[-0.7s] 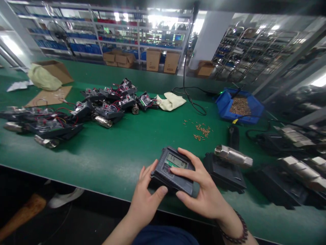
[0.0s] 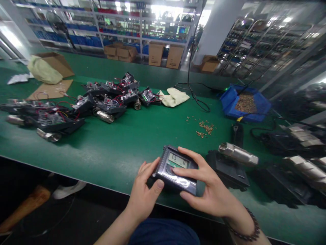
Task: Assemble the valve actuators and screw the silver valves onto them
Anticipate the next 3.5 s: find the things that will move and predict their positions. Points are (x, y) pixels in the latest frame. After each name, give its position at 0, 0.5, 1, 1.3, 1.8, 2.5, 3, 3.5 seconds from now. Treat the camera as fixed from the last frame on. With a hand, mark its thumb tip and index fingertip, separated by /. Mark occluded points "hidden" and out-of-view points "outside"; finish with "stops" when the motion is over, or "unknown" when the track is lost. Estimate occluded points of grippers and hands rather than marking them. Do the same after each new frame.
dark gray actuator with silver valve: (176, 171) (175, 184) (171, 185) (171, 180) (172, 186) (172, 195) (173, 173) (187, 158)
left hand: (162, 176)/(160, 158) (159, 184)/(159, 160) (152, 198)/(146, 168) outside/(201, 199) (136, 182)/(131, 157) (175, 206)/(161, 160) (166, 186)/(172, 170) (182, 167)/(189, 161)
right hand: (181, 190)/(172, 172) (183, 185)/(182, 160) (178, 189)/(178, 167) (179, 186)/(181, 168) (178, 189)/(179, 167) (179, 211)/(176, 174) (191, 188)/(178, 173) (223, 175)/(218, 166)

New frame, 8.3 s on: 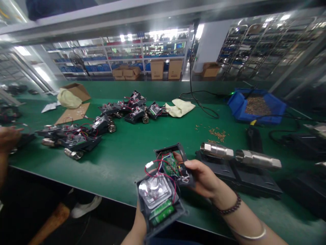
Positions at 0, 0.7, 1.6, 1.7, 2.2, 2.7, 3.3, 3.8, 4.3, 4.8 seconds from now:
dark gray actuator with silver valve: (162, 192) (181, 183) (181, 182) (179, 180) (182, 177) (176, 169) (182, 171) (187, 179) (187, 181) (185, 186)
right hand: (182, 161)/(168, 159) (193, 139)/(185, 148) (191, 143)/(186, 147) (190, 144)/(184, 146) (190, 142)/(181, 147) (190, 145)/(177, 145) (201, 146)/(189, 152) (206, 151)/(186, 152) (206, 180)/(190, 164) (196, 194)/(187, 168)

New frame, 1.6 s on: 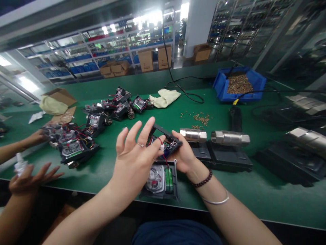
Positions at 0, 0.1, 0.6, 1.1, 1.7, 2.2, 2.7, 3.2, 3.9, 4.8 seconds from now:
dark gray actuator with silver valve: (163, 170) (162, 169) (164, 166) (161, 159) (164, 161) (166, 168) (164, 170) (161, 175) (164, 178) (165, 216)
left hand: (159, 148)/(163, 143) (154, 146)/(151, 149) (161, 173)/(182, 166) (167, 177)/(172, 181) (164, 169)/(171, 155) (166, 175)/(146, 159) (166, 182)/(171, 166) (167, 186)/(137, 172) (149, 192)/(143, 168) outside/(149, 194)
right hand: (169, 133)/(161, 137) (169, 133)/(160, 137) (167, 132)/(157, 137) (168, 135)/(154, 137) (171, 135)/(162, 142) (174, 139)/(161, 142) (169, 166)/(161, 153) (166, 179)/(160, 157) (169, 193)/(156, 165) outside/(170, 197)

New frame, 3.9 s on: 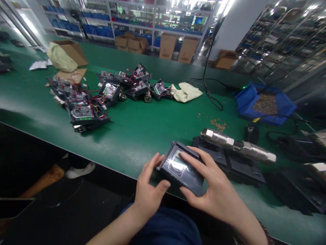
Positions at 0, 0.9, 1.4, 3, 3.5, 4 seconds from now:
dark gray actuator with silver valve: (182, 169) (179, 202) (182, 210) (183, 136) stops
dark gray actuator with silver valve: (87, 116) (87, 116) (87, 116) (87, 117) (101, 139) (121, 159)
left hand: (167, 177)/(158, 152) (176, 238)/(165, 179) (183, 244)/(173, 196) (82, 125)/(66, 108) (103, 141)/(95, 131) unknown
right hand: (184, 183)/(180, 154) (179, 235)/(177, 187) (179, 239)/(178, 195) unknown

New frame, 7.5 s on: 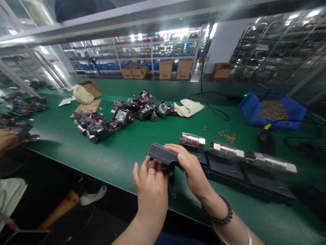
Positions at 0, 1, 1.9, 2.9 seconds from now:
dark gray actuator with silver valve: (163, 163) (165, 167) (160, 179) (154, 169)
left hand: (162, 171)/(163, 162) (162, 178)/(145, 164) (141, 175)/(146, 165) (151, 182)/(155, 176)
right hand: (177, 152)/(165, 148) (170, 176)/(165, 157) (163, 194)/(154, 172) (163, 188)/(158, 176)

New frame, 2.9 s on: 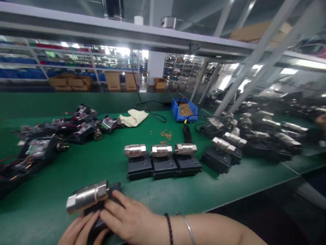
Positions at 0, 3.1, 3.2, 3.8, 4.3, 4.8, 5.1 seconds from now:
dark gray actuator with silver valve: (97, 208) (109, 165) stops
black electric screwdriver: (187, 133) (220, 106) (236, 104) (274, 113) (273, 115) (236, 124) (230, 123)
right hand: (110, 226)/(102, 214) (211, 109)/(214, 102) (227, 107)/(231, 98) (270, 115)/(270, 103) (233, 133)/(236, 117) (211, 136)/(214, 127) (206, 136)/(207, 129)

